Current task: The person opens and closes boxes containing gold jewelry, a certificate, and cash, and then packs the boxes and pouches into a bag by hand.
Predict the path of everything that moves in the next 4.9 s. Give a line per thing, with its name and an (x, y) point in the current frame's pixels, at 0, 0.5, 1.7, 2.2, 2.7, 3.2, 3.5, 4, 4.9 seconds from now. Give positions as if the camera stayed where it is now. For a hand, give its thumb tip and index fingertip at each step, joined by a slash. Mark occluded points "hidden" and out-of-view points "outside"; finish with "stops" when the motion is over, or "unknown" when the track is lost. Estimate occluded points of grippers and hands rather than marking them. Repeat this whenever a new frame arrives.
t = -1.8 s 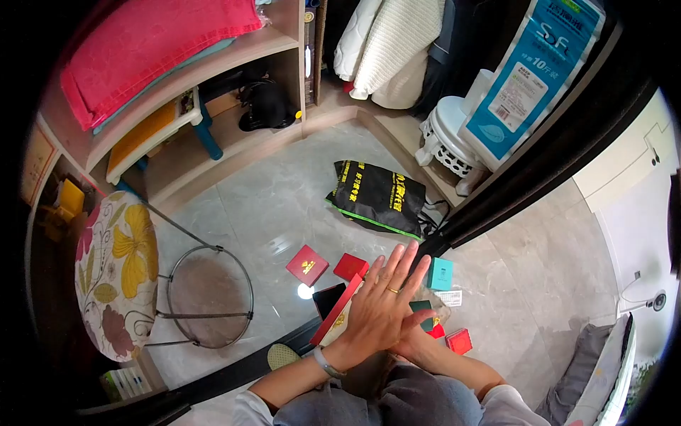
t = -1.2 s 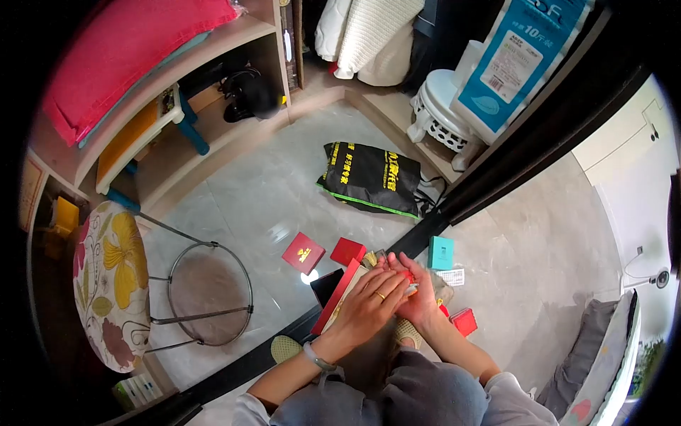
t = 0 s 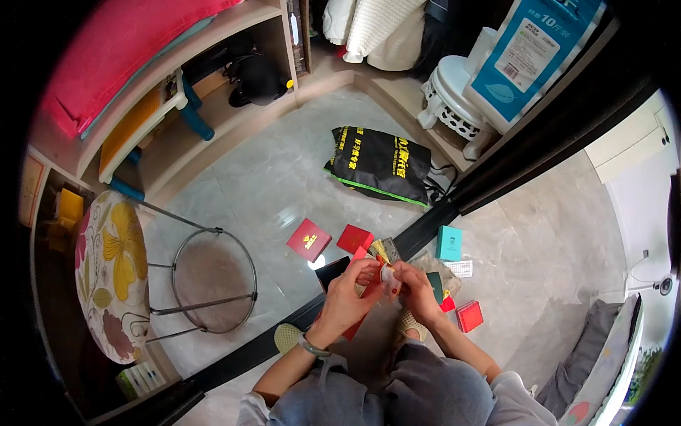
small red and clear jewelry pouch: (389, 280) (385, 273) (379, 270) (389, 276) (423, 279) (417, 307) (416, 311) (418, 309) (499, 308)
left hand: (379, 283)/(378, 265) (373, 282)/(375, 270) (376, 290)/(372, 271) (380, 288)/(378, 269) (393, 308)/(406, 283) (386, 331)/(394, 323) (389, 335)/(393, 326) (397, 353)/(408, 344) (498, 372)/(539, 310)
right hand: (398, 271)/(390, 277) (399, 268)/(390, 272) (394, 280)/(378, 274) (396, 275)/(395, 268) (433, 265)/(424, 259) (400, 318)/(387, 300) (399, 320)/(387, 303) (404, 314)/(394, 296) (476, 301)/(492, 289)

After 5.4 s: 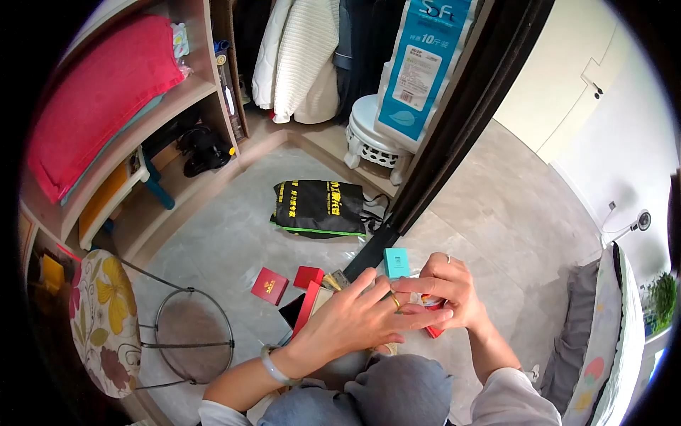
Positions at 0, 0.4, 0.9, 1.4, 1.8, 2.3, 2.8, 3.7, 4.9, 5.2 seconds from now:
small red and clear jewelry pouch: (431, 301) (428, 315) (423, 312) (423, 288) (413, 298) (412, 304) (404, 300) (394, 302) (399, 295) (397, 304)
left hand: (403, 338)/(444, 310) (408, 344)/(421, 326) (397, 329)/(440, 337) (342, 274)/(381, 227) (323, 275)/(380, 235) (410, 348)/(393, 259) (404, 351)/(415, 303) (350, 291)/(356, 244) (372, 320)/(371, 252) (403, 342)/(396, 272)
right hand: (411, 305)/(403, 284) (414, 313)/(406, 301) (412, 320)/(399, 308) (394, 284)/(424, 248) (385, 287)/(413, 264) (384, 296)/(400, 279) (383, 304)/(390, 287) (369, 304)/(378, 277) (375, 291)/(391, 268) (378, 302)/(385, 288)

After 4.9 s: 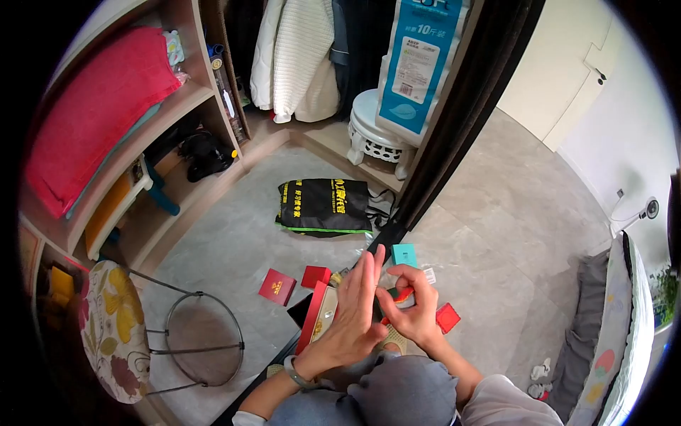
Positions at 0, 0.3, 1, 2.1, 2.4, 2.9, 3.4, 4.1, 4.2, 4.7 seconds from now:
small red and clear jewelry pouch: (403, 295) (402, 305) hidden (397, 317) (398, 304) (376, 279) (373, 285) (361, 299) (358, 301) (366, 313)
left hand: (373, 325)/(372, 253) (408, 343)/(399, 273) (399, 352)/(408, 297) (379, 306)/(386, 283) (365, 290)/(367, 275) (373, 296)/(375, 284) (366, 295)/(362, 291) (354, 302)/(351, 291) (347, 297)/(344, 288) (320, 323)/(318, 320)
right hand: (380, 292)/(394, 268) (383, 303)/(389, 288) (381, 314)/(380, 300) (386, 292)/(375, 292) (399, 277)/(371, 271) (390, 274)/(387, 271) (385, 280)/(385, 276) (370, 287)/(364, 283) (366, 292)/(362, 287) (372, 310)/(371, 304)

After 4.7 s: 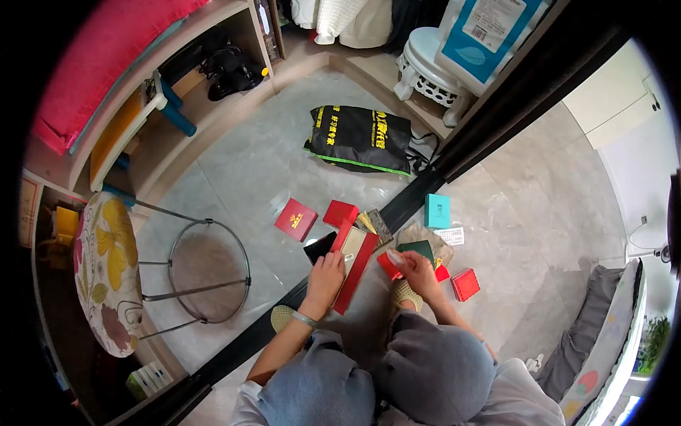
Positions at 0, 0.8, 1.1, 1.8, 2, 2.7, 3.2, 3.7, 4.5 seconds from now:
small red and clear jewelry pouch: (390, 264) (376, 270) stops
long red jewelry box: (350, 264) (350, 264) (350, 264) (350, 264) (350, 264) (350, 264) (350, 264) (350, 264) (336, 273)
gold chain: (347, 259) (367, 263) (365, 266) (396, 312) (393, 322) (361, 308) (328, 277) (327, 271) hidden
left hand: (339, 268)/(338, 264) (357, 266)/(356, 263) (338, 248)/(344, 248) (353, 268)/(360, 256) (356, 274)/(362, 268) (373, 257)/(382, 253) (328, 288)/(328, 285) (335, 289)/(334, 286) (346, 251)/(343, 247)
right hand: (399, 263)/(399, 256) (370, 271)/(359, 259) (377, 269)/(364, 264) (452, 225)/(437, 219) (473, 213)/(460, 209) (438, 209)/(425, 206) (369, 229)/(368, 227) (353, 236)/(355, 234) (357, 245)/(360, 242)

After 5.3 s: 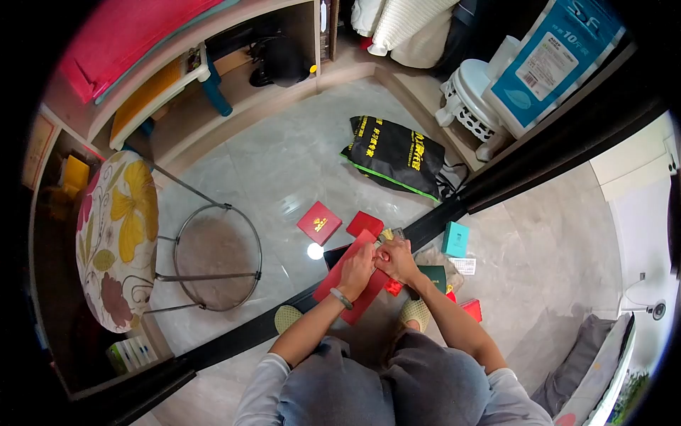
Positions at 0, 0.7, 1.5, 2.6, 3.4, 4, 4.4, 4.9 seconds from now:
left hand: (374, 260)/(370, 253) (335, 291)/(333, 287) (335, 290)/(332, 290) (335, 300)/(333, 298) (334, 295)/(333, 290) (335, 291)/(333, 286) (336, 302)/(331, 300) (328, 306)/(326, 301)
right hand: (376, 262)/(382, 259) (377, 262)/(375, 258) (342, 295)/(336, 288) (347, 286)/(348, 285) (348, 288)/(348, 286) (346, 292)/(344, 289) (349, 290)/(345, 285) (369, 277)/(370, 272)

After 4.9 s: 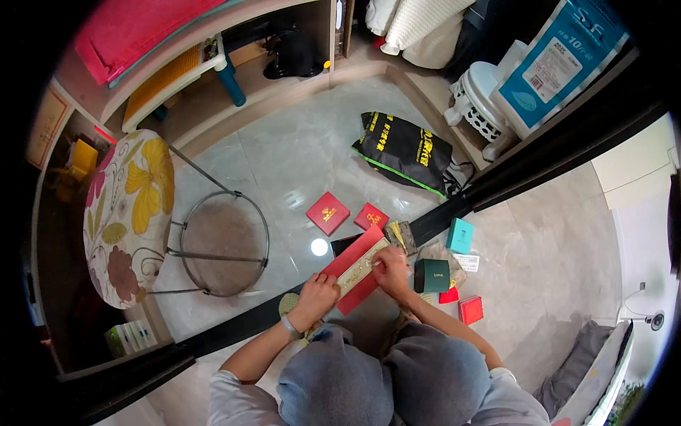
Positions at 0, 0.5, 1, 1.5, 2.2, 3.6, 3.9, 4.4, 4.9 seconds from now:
small red and clear jewelry pouch: (397, 278) (397, 278) (397, 278) (397, 278) (396, 276) (392, 247) (337, 246) (323, 247) (308, 248)
square maroon box with gold logo: (328, 213) (328, 213) (328, 213) (328, 213) (328, 213) (328, 213) (328, 213) (328, 212) (327, 187)
left hand: (334, 294)/(332, 289) (340, 274)/(333, 265) (338, 274)/(334, 265) unknown
right hand: (375, 266)/(376, 261) (390, 257)/(392, 245) (397, 246)/(398, 242) (401, 240)/(404, 237) (405, 267)/(410, 257) (401, 246)/(402, 242) (389, 209)/(387, 205) (372, 198)/(370, 199) (394, 200)/(387, 201)

